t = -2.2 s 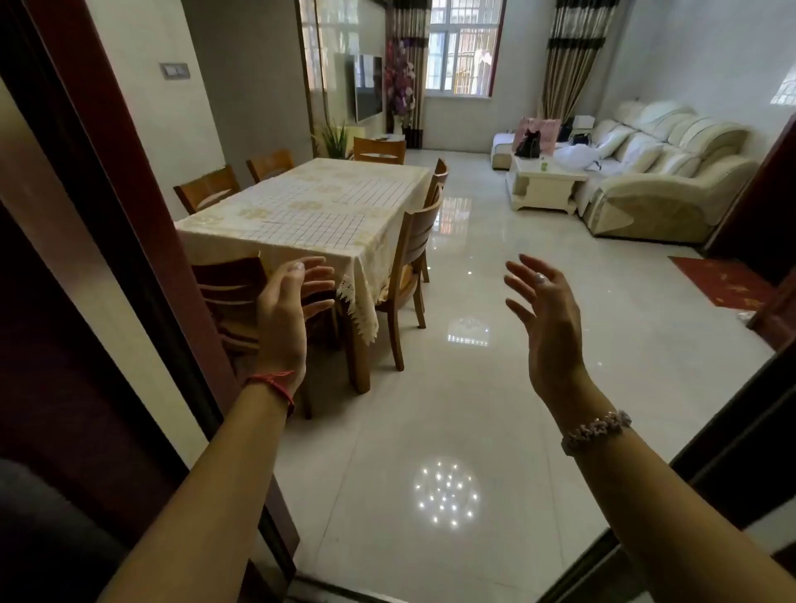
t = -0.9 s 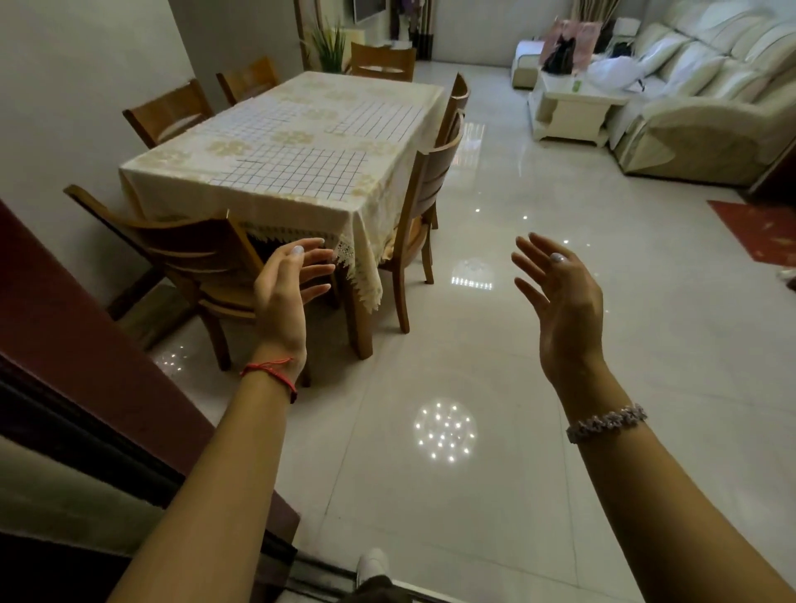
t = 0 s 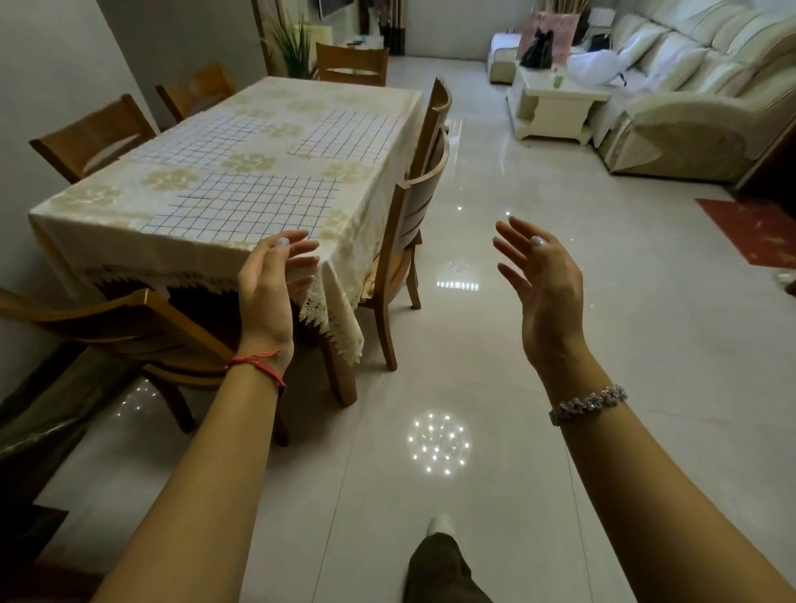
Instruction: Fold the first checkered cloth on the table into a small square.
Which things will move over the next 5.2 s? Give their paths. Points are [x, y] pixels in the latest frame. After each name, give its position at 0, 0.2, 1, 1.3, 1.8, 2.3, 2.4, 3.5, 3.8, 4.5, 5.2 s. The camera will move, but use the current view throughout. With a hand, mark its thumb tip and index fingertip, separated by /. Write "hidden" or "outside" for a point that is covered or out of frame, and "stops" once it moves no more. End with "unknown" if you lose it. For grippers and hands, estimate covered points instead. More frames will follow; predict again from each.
left hand: [283, 241]/[310, 234] [326, 190]/[345, 186] [340, 120]/[352, 117] [331, 97]/[345, 89] [334, 82]/[347, 77] [328, 73]/[338, 67] [326, 71]/[336, 65] [185, 105]/[194, 96] [119, 122]/[133, 113] [138, 123]/[148, 115] [181, 123]/[189, 118]
right hand: [534, 242]/[507, 220] [538, 194]/[514, 181] [479, 119]/[463, 112] [452, 96]/[440, 90] [441, 78]/[430, 75] [421, 59]/[409, 56] [416, 56]/[403, 54] [285, 75]/[271, 68] [255, 90]/[238, 86] [256, 95]/[243, 91] [281, 110]/[272, 107]

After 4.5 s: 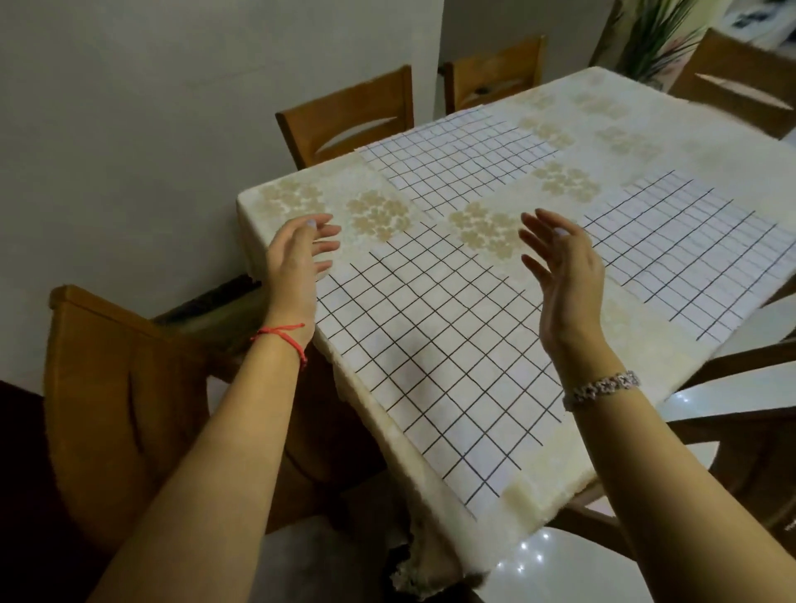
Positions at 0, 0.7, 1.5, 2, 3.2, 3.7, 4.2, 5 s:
white checkered cloth: [442, 342] [442, 342] [442, 333] [450, 343] [482, 353] [484, 355] [485, 357] [494, 330]
left hand: [311, 223]/[332, 216] [400, 202]/[418, 199] [422, 329]/[402, 301] [435, 328]/[420, 299] [411, 297]/[401, 285] [400, 318]/[382, 317] [396, 326]/[383, 330] [394, 292]/[384, 286]
right hand: [555, 235]/[533, 213] [588, 244]/[574, 229] [501, 343]/[513, 319] [524, 357]/[537, 333] [579, 371]/[608, 355] [583, 365]/[608, 360] [581, 367]/[585, 382] [599, 343]/[596, 357]

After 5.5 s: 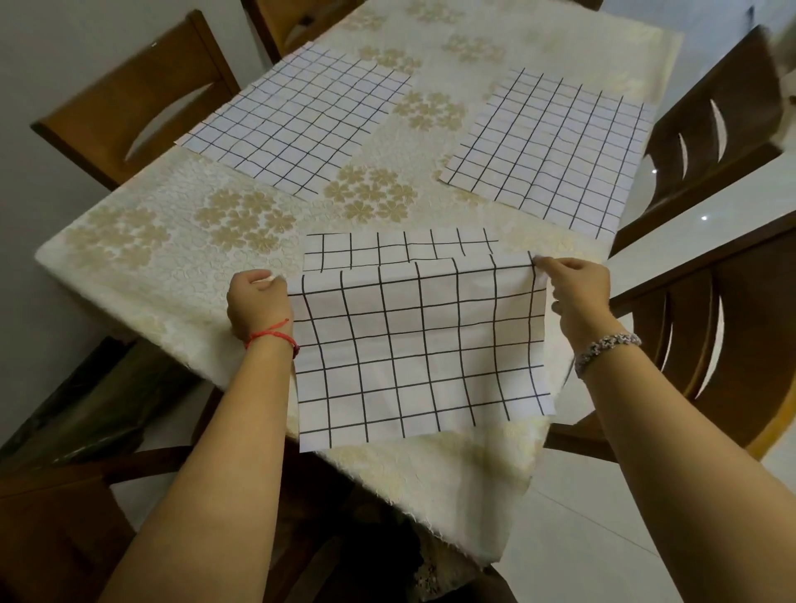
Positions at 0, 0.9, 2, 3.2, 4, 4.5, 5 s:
white checkered cloth: [417, 280] [427, 243] [425, 304] [429, 313] [431, 305] [431, 317] [433, 316]
left hand: [276, 276]/[267, 272] [283, 208]/[268, 193] [314, 302]/[295, 302] [314, 326]/[317, 347] [328, 302]/[322, 289] [322, 329]/[320, 341] [341, 314]/[323, 303]
right hand: [536, 254]/[535, 263] [564, 213]/[574, 214] [538, 317]/[548, 331] [545, 338]/[542, 344] [538, 337]/[552, 326] [550, 339]/[556, 331] [528, 322]/[542, 309]

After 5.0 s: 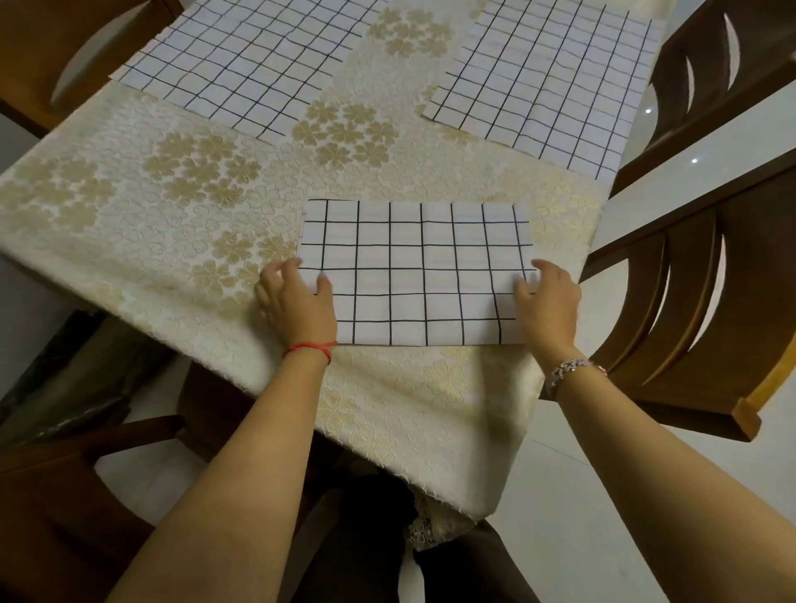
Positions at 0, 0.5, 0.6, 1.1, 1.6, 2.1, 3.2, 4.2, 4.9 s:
white checkered cloth: [420, 271] [418, 270] [417, 271] [418, 271] [417, 273] [414, 271] [390, 263] [322, 289] [298, 279]
left hand: [318, 272]/[298, 261] [404, 320]/[398, 285] [394, 319]/[390, 284] [363, 312]/[360, 280] [359, 312]/[350, 281] [417, 377]/[451, 339] [410, 328]/[425, 336] [299, 344]/[303, 336] [232, 345]/[240, 345]
right hand: [523, 274]/[538, 258] [435, 326]/[435, 289] [448, 326]/[449, 288] [462, 320]/[467, 281] [507, 313]/[521, 280] [512, 288]/[530, 253] [498, 276]/[496, 244] [400, 295]/[378, 285] [382, 304]/[386, 307]

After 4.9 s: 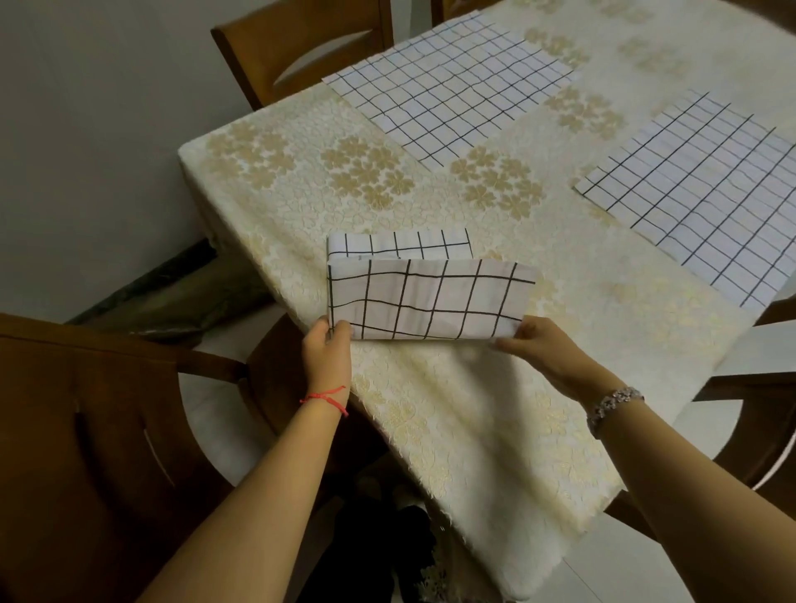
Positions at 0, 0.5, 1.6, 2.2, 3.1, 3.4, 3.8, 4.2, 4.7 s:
white checkered cloth: [423, 292] [429, 293] [418, 309] stops
left hand: [345, 326]/[352, 329] [348, 327]/[349, 344] [347, 325]/[353, 336] [346, 312]/[342, 319] [399, 339]/[395, 304] [380, 334]/[371, 298] [353, 306]/[348, 275] [348, 284]/[342, 254] [351, 300]/[342, 301]
right hand: [488, 344]/[488, 348] [502, 313]/[490, 325] [491, 303]/[492, 318] [494, 309]/[497, 311] [458, 333]/[470, 296] [476, 333]/[492, 295] [476, 333]/[494, 296] [476, 334]/[495, 296] [498, 327]/[512, 309]

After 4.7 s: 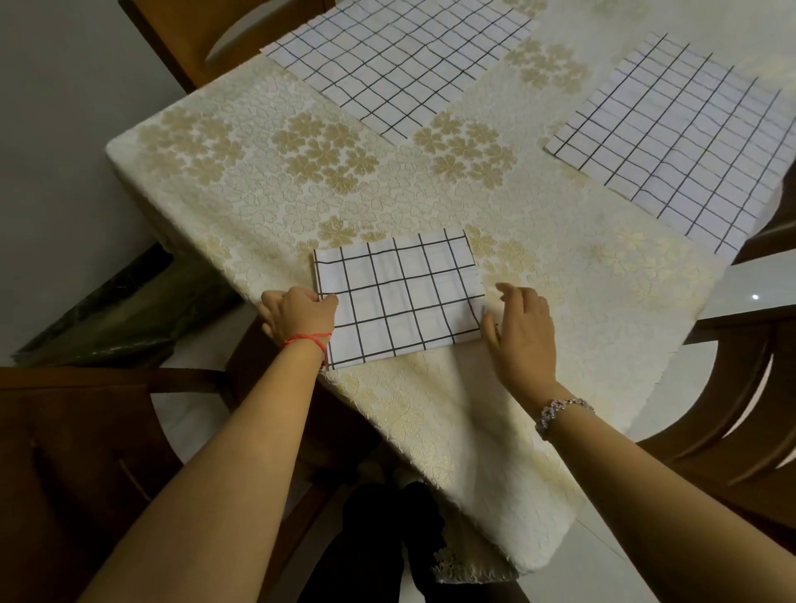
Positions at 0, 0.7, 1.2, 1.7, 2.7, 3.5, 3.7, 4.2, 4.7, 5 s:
white checkered cloth: [399, 296] [423, 303] [470, 306] [477, 310] [486, 302] stops
left hand: [328, 296]/[318, 298] [367, 317]/[365, 320] [445, 346]/[445, 340] [417, 351]/[406, 310] [434, 282]/[431, 270] [432, 276]/[443, 272] [433, 271]/[445, 258] [470, 294]/[477, 267] [467, 296]/[473, 260] [454, 288]/[454, 251]
right hand: [485, 307]/[498, 286] [453, 362]/[453, 336] [492, 384]/[488, 337] [508, 368]/[501, 351] [552, 318]/[539, 331] [546, 314]/[538, 305] [551, 317]/[547, 297] [503, 305]/[511, 277] [499, 305]/[519, 275] [516, 309]/[547, 280]

